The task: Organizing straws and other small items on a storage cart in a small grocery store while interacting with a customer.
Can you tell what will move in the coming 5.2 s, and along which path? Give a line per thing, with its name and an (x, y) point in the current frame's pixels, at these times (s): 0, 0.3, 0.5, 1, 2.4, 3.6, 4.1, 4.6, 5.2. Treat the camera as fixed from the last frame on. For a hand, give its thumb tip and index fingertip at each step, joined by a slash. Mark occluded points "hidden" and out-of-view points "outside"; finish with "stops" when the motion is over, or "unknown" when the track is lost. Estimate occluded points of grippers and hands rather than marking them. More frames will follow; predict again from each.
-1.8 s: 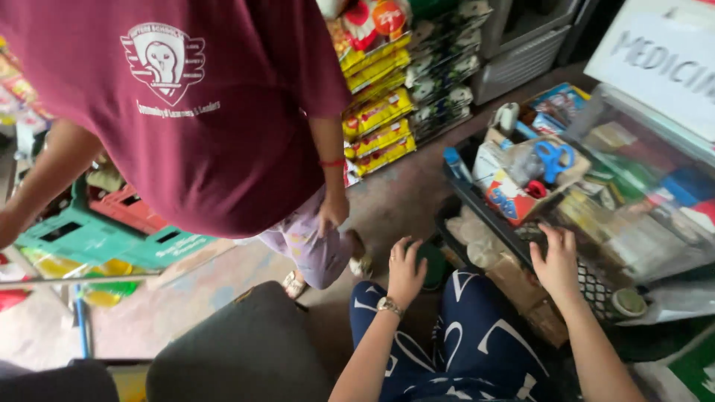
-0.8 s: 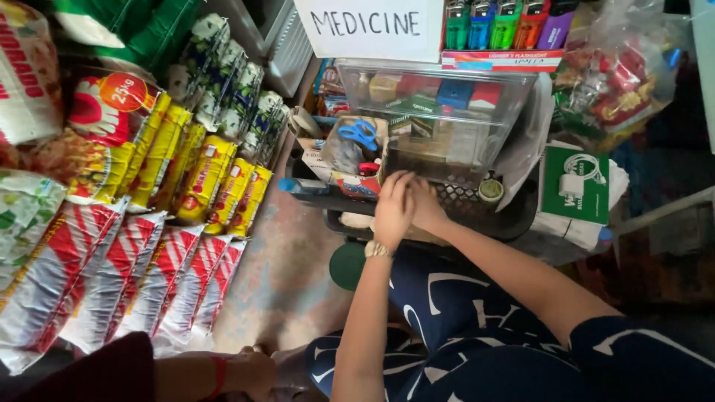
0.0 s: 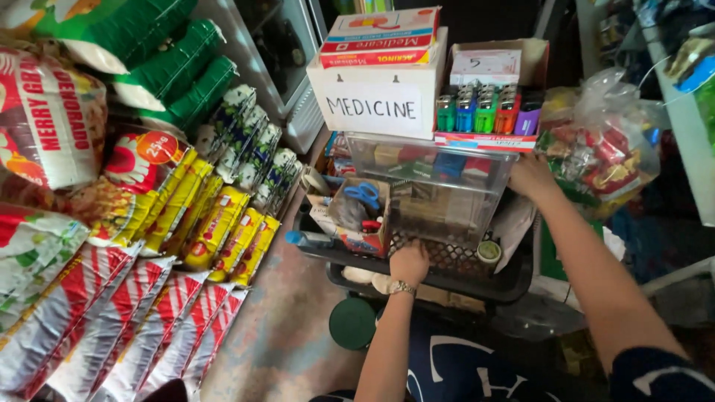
right hand: (498, 180)/(500, 163) (492, 164)/(500, 145) (505, 165)/(517, 141) (510, 173)/(514, 158) (497, 190)/(505, 171) (491, 188)/(497, 163) (530, 187)/(536, 170) (503, 198)/(510, 186) (519, 186)/(515, 168)

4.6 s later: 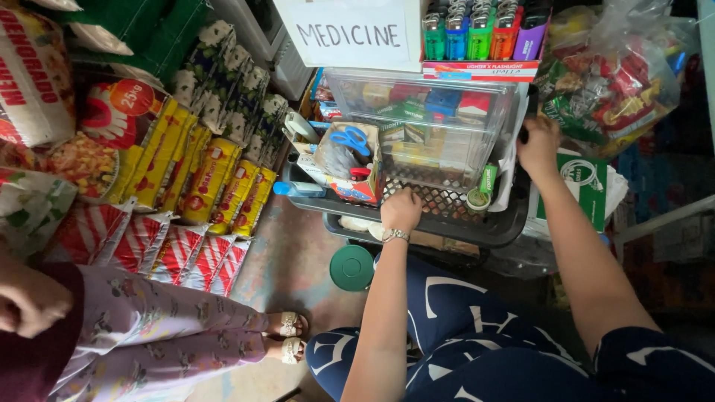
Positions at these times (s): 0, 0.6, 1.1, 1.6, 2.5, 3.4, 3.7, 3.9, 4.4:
smartphone in green case: hidden hidden hidden (529, 105) (594, 164) (392, 235) (391, 248) (401, 249) (424, 261)
left hand: (415, 196)/(411, 202) (415, 194)/(411, 201) (415, 192)/(412, 201) (415, 192)/(412, 200) (415, 192)/(409, 196) (362, 242)/(420, 210) (364, 260)/(424, 224) (376, 260)/(431, 226) (412, 293)/(459, 224)
right hand: (514, 137)/(522, 123) (533, 121)/(531, 101) (494, 134)/(501, 99) (523, 120)/(551, 61) (566, 181)/(567, 146) (493, 202)/(483, 185) (495, 194)/(488, 178) (509, 182)/(504, 173) (509, 187)/(504, 175)

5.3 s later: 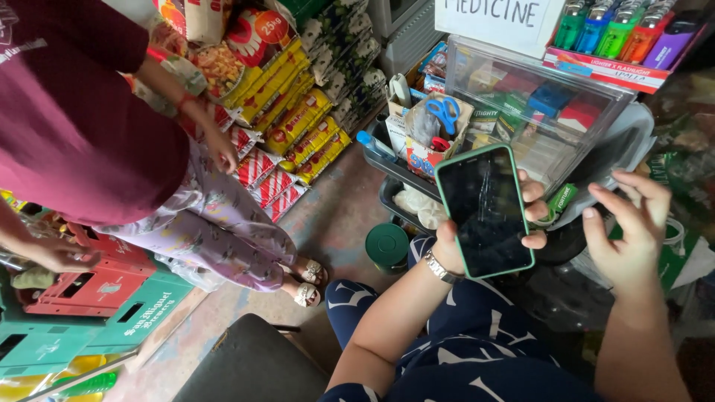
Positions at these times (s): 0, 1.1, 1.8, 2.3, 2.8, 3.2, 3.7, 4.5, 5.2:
smartphone in green case: (485, 212) (464, 212) (466, 229) (471, 215) (438, 199) (532, 180) (513, 174) (489, 209) (688, 180)
left hand: (448, 229)/(522, 177) (453, 186)/(489, 163) (437, 205)/(499, 181) (460, 216)/(490, 163) (437, 203)/(421, 159) (538, 273)/(518, 195) (507, 261)/(490, 214) (487, 202)/(452, 146) (487, 213)/(480, 186)
right hand: (591, 204)/(593, 188) (464, 232)/(478, 184) (587, 181)/(551, 180) (449, 244)/(473, 192) (459, 231)/(462, 173) (548, 229)/(522, 185) (547, 183)/(468, 171) (526, 224)/(485, 218) (639, 203)/(687, 188)

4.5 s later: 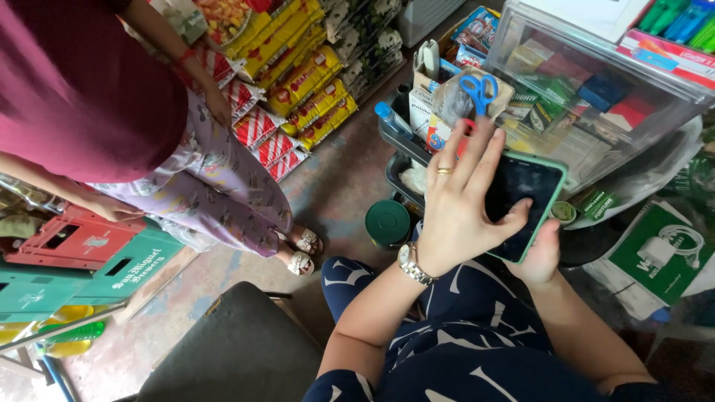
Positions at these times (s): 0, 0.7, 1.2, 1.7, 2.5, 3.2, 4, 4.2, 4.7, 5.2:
smartphone in green case: (517, 203) outside (649, 158) hidden hidden hidden hidden hidden hidden hidden
bundle of clear plastic straws: (452, 103) (452, 103) (452, 103) (452, 103) (452, 103) (452, 103) (452, 103) (452, 103) (439, 101) (437, 101)
left hand: (525, 199)/(501, 133) (502, 202)/(498, 172) (485, 216)/(485, 193) (480, 209)/(486, 191) (476, 212)/(484, 192) (471, 208)/(485, 189) (363, 245)/(360, 222) (347, 256)/(342, 239) (402, 191)/(404, 176) (454, 142)/(423, 95)
right hand: (556, 224)/(511, 212) (667, 209)/outside (666, 162)/(663, 165) (642, 167)/(640, 160) (535, 218)/(548, 202) (531, 210)/(545, 194) (468, 133)/(460, 129) (455, 111)/(448, 89) (433, 123)/(443, 92) (423, 116)/(438, 96)

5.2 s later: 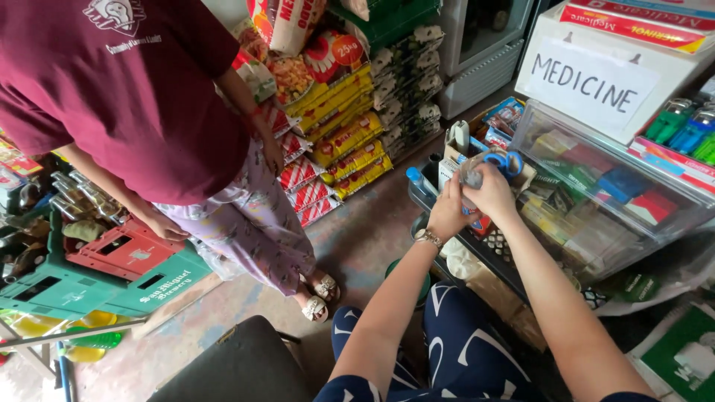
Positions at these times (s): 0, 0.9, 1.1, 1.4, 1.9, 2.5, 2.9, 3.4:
bundle of clear plastic straws: (471, 175) (476, 180) (475, 172) (484, 170) (481, 161) (436, 163) (446, 162) (416, 156)
loose clear plastic straw: hidden hidden hidden hidden hidden (481, 138) (482, 130) (513, 143)
left hand: (485, 215)/(459, 168) (500, 216)/(464, 169) (500, 216)/(460, 171) (510, 199)/(471, 155) (501, 171)/(484, 155) (446, 151)/(452, 158) (456, 151)/(448, 151) (426, 142)/(423, 140)
right hand: (458, 187)/(473, 171) (464, 182)/(465, 174) (463, 172)/(464, 167) (470, 166)/(470, 161) (473, 166)/(472, 156) (498, 166)/(488, 147) (474, 156)/(485, 117) (522, 111)/(560, 86)

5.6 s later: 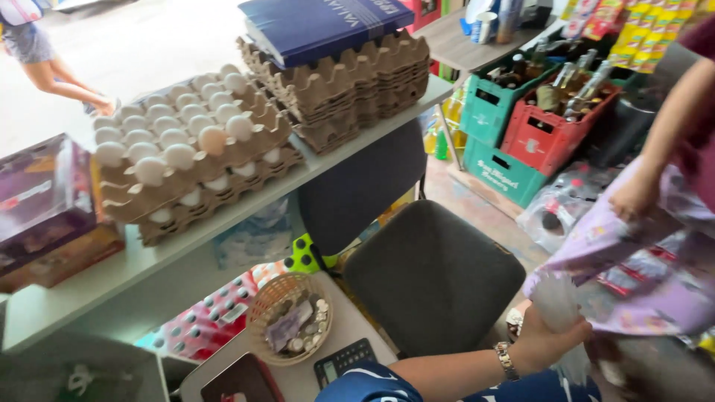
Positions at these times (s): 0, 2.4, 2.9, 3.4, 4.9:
bundle of clear plastic straws: (561, 318) (480, 294) outside outside outside
left hand: (586, 324)/(576, 321) (500, 289)/(495, 292) outside outside outside

